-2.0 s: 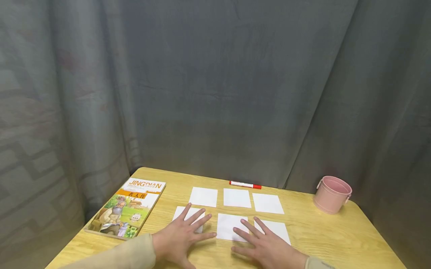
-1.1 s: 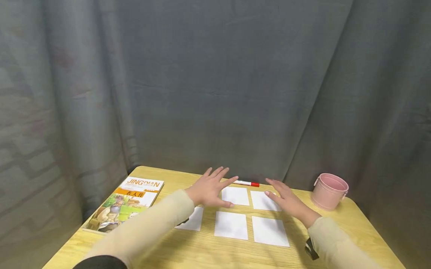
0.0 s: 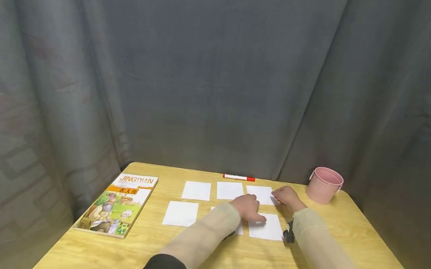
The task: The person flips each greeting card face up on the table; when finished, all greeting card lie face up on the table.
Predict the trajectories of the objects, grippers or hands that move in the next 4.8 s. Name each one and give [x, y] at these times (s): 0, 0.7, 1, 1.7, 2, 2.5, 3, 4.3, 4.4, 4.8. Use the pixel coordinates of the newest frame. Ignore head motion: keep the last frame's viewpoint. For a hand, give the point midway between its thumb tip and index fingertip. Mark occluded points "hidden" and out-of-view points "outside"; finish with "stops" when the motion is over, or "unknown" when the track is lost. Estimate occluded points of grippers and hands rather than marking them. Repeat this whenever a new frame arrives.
pink carnation greeting card: [261, 195] [260, 188] [257, 186] [257, 193] [255, 209] [255, 180] [263, 190] [262, 198] stops
left hand: [263, 219] [248, 190] [247, 186] [247, 187] [253, 197] [245, 184] [249, 194] [231, 201] [229, 206] [228, 207]
right hand: [278, 197] [278, 192] [276, 192] [273, 194] [267, 200] [268, 191] [281, 191] [250, 190] [248, 193] [245, 192]

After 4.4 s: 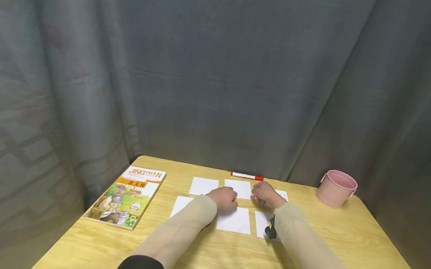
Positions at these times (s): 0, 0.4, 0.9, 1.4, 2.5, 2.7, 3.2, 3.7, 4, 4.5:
sunflower greeting card: [238, 189] [237, 188] [240, 181] [244, 177] [243, 178] [243, 180] [240, 193] stops
left hand: [236, 205] [236, 206] [226, 187] [231, 180] [231, 178] [230, 182] [239, 205] [238, 204] [228, 181] [211, 194]
right hand: [256, 192] [253, 191] [256, 188] [261, 183] [259, 186] [259, 188] [257, 193] [255, 192] [243, 180] [220, 185]

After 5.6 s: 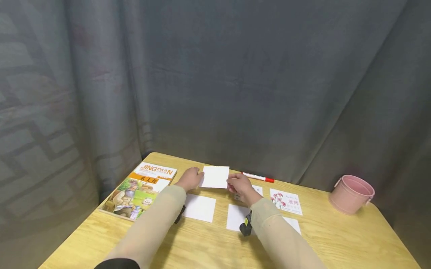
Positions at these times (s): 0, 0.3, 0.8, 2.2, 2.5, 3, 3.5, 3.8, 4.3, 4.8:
right hand: [230, 181] [231, 179] [237, 178] [230, 182] [227, 186] [228, 187] [224, 202] [214, 209] [212, 207] [214, 205]

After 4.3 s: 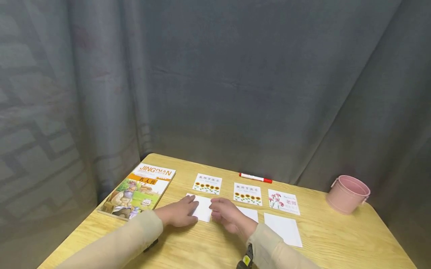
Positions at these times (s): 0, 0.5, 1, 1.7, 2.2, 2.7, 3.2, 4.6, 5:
sunflower greeting card: [199, 207] [201, 205] [206, 197] [205, 200] [207, 205] [203, 203] [200, 206] [195, 204] [195, 204]
left hand: [199, 214] [200, 212] [193, 191] [198, 189] [202, 191] [193, 194] [206, 216] [243, 234] [243, 229]
right hand: [212, 207] [213, 205] [222, 202] [222, 202] [218, 203] [219, 210] [215, 215] [259, 217] [258, 216]

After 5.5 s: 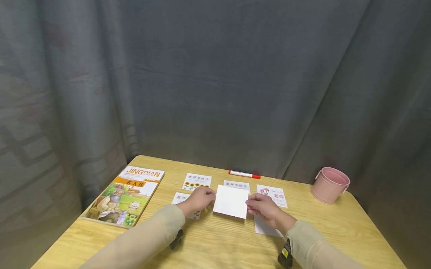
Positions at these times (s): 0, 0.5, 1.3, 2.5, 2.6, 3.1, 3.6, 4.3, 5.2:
red calligraphy greeting card: [231, 202] [233, 199] [232, 200] [228, 213] stops
red blossom greeting card: [269, 224] [269, 224] [269, 224] [269, 224] [269, 224] [273, 220] [270, 203] [271, 210] [274, 218]
left hand: [217, 202] [220, 191] [216, 198] [264, 225] [271, 230] [265, 234] [258, 198] [260, 201] [259, 219]
right hand: [250, 204] [250, 203] [248, 209] [292, 216] [293, 218] [290, 220] [290, 207] [286, 207] [289, 215]

